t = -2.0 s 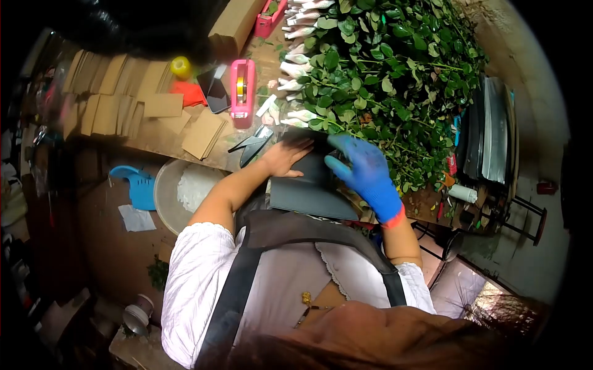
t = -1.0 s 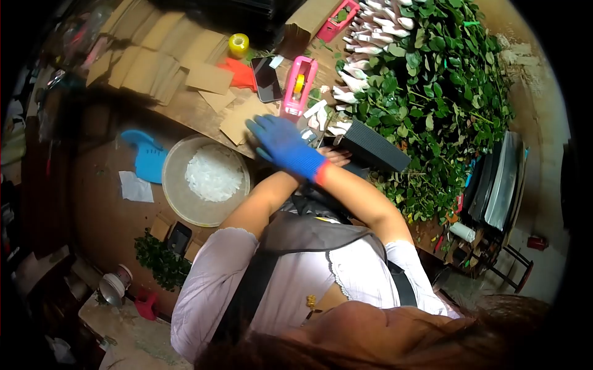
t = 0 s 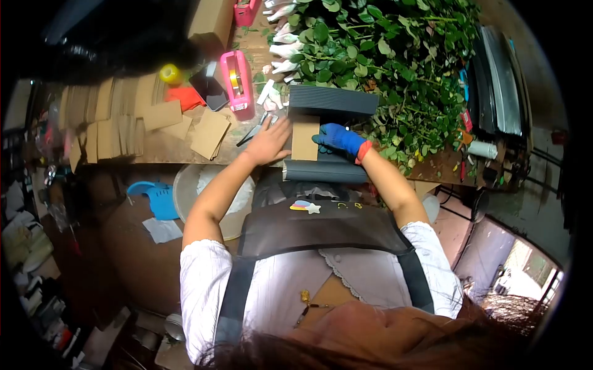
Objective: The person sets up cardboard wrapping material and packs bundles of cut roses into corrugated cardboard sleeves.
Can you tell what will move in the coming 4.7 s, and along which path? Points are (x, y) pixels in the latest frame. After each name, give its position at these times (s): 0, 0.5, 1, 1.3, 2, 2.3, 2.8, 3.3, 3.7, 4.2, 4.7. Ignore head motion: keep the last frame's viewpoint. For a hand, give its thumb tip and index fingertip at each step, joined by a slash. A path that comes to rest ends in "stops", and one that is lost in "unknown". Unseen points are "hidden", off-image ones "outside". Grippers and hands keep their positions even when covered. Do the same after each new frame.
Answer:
dark corrugated wrapping sleeve: (329, 134) (325, 136) (327, 137) (327, 137) (328, 137) (325, 136) (328, 137) (327, 137) (329, 139) (328, 150) (324, 137)
small brown cardboard piece: (306, 138) (307, 140) (311, 137) (311, 136) (314, 136) (312, 136) (315, 137) (315, 138) (315, 140) (316, 149) (319, 136)
leafy long-stemmed rose: hidden hidden hidden hidden hidden (372, 57) (395, 45) (402, 45) (402, 60) (400, 116) (364, 159)
left hand: (290, 148)/(292, 126) (306, 152)/(303, 144) (308, 157)/(313, 142) (307, 157)/(312, 141) (308, 158)/(313, 141) (307, 157)/(312, 140) (308, 157)/(313, 141) (304, 158)/(308, 140) (305, 158)/(310, 141) (308, 159)/(309, 139) (311, 160)/(313, 142)
right hand: (313, 140)/(319, 143) (330, 138)/(333, 140) (382, 108)/(387, 109) (395, 80)/(394, 75) (385, 110)/(382, 100) (400, 71)/(398, 63) (421, 62)/(419, 50) (429, 63)/(427, 51) (433, 74)/(432, 60) (445, 132)/(438, 115) (392, 164)/(387, 151)

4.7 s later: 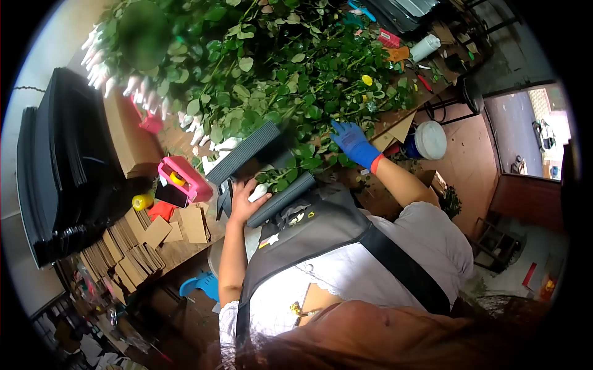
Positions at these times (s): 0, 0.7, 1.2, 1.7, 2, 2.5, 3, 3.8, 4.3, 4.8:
leafy long-stemmed rose: (313, 159) (307, 168) (306, 164) (307, 165) (304, 166) (305, 168) (299, 174) (309, 165) stops
leafy long-stemmed rose: hidden hidden (299, 119) (274, 46) (255, 76) (224, 79) (304, 147) (311, 152) (309, 155) (312, 158)
leafy long-stemmed rose: hidden hidden hidden hidden hidden hidden hidden (274, 90) (280, 93) (312, 142)
left hand: (268, 196)/(260, 181) (268, 197)/(261, 189) (268, 198)/(265, 188) (268, 198)/(264, 189) (268, 197)/(264, 189) (268, 197)/(263, 188) (265, 198)/(252, 174) (261, 191)/(260, 181) (261, 188)/(258, 184) (262, 189)/(245, 171)
right hand: (345, 140)/(333, 133) (330, 152)/(322, 152) (327, 117)/(327, 114) (325, 25)/(312, 12) (287, 74)/(287, 74) (296, 23)/(263, 24) (344, 121)/(333, 122) (301, 82)/(296, 81) (348, 88)/(329, 80) (343, 128)/(333, 125)

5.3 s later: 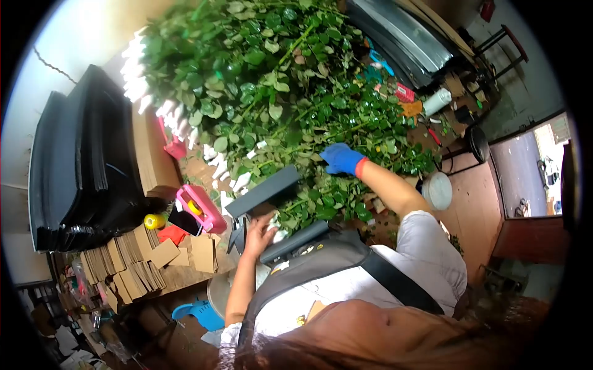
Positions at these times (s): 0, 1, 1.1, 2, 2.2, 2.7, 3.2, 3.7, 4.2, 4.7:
bunch of leafy roses: hidden (244, 10) (244, 10) (225, 8) (263, 92) (282, 135) (273, 108) (278, 126) (265, 145) (265, 145)
pair of leafy roses: hidden hidden hidden hidden hidden hidden hidden hidden (281, 137) (268, 113)
right hand: (327, 169)/(325, 158) (298, 112)/(298, 112) (280, 61)/(278, 59) (294, 8)/outside (304, 83)/(292, 75) (321, 157)/(311, 144) (296, 85)/(291, 76) (312, 102)/(306, 89) (301, 128)/(299, 127) (307, 99)/(295, 92)

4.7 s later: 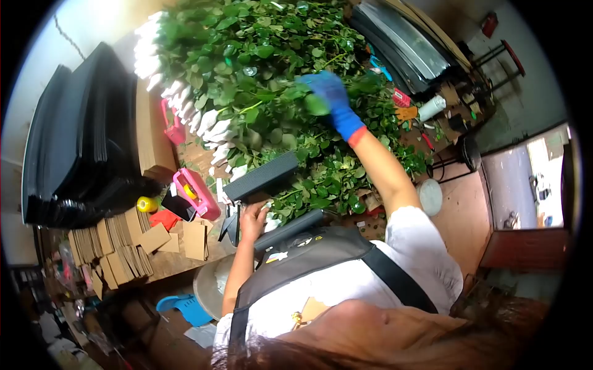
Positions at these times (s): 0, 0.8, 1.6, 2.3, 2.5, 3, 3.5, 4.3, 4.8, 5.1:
leafy long-stemmed rose: (313, 204) (303, 208) (299, 205) (290, 211) stops
pair of leafy roses: (273, 100) (293, 106) (293, 114) (307, 182) (307, 179) (302, 180) (279, 199) (301, 177) stops
left hand: (267, 209)/(264, 204) (266, 210)/(261, 204) (267, 209)/(262, 206) (273, 213)/(251, 200) (269, 213)/(248, 198) (261, 206)/(256, 197) (264, 208)/(260, 198) (259, 204)/(256, 203) (259, 203)/(254, 202) (250, 199)/(250, 204)
right hand: (311, 89)/(301, 82) (324, 96)/(319, 87) (325, 114)/(329, 110) (328, 175)/(324, 172) (325, 171)/(323, 166) (326, 167)/(322, 164) (294, 191)/(292, 180) (330, 169)/(325, 153) (270, 195)/(277, 188) (269, 195)/(277, 190)

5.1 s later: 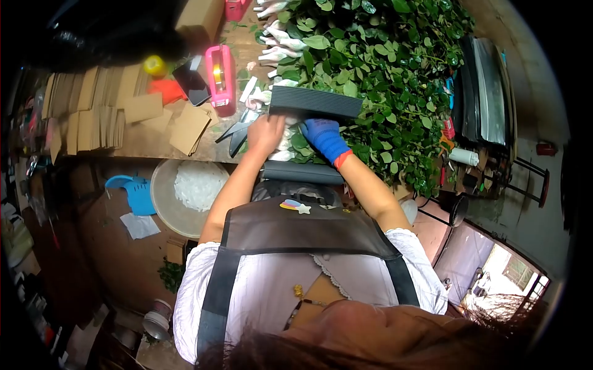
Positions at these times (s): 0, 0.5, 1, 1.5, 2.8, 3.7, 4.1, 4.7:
pair of leafy roses: (345, 129) (339, 134) (340, 134) (341, 135) (337, 133) stops
white rosebud net sleeves: (284, 125) (274, 124) (253, 121) (234, 132) (238, 153) hidden hidden hidden
left hand: (281, 118)/(276, 123) (281, 121)/(272, 122) (264, 122)/(254, 128) (245, 126)/(245, 132) (242, 149)/(239, 155) (279, 159)/(275, 136) (282, 154)/(278, 135) (284, 149)/(273, 127)
right hand: (299, 125)/(307, 125) (298, 126)/(303, 124) (299, 134)/(305, 130) (300, 141)/(306, 129) (300, 154)/(301, 154) (294, 147)/(295, 144) (286, 145)/(285, 143) (295, 140)/(296, 138)

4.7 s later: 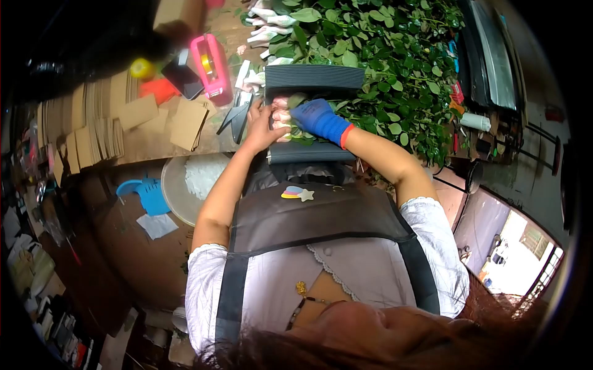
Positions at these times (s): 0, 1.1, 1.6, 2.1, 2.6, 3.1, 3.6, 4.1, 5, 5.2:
dark corrugated wrapping sleeve: (310, 109) (312, 111) (311, 111) (311, 109) (301, 151) stops
dark corrugated sheet: hidden hidden hidden hidden hidden (230, 44) (305, 60) (313, 62) (308, 64) (313, 67)
left hand: (288, 130)/(274, 108) (289, 112)/(279, 100) stops
right hand: (299, 119)/(299, 117) (297, 113)/(297, 110) (290, 107)/(296, 103) (300, 109)/(290, 99) (313, 135)/(308, 118) (343, 117)/(305, 93) (343, 126)/(351, 120) (316, 139)/(310, 131) (208, 133)/(191, 116) (190, 127)/(185, 124)

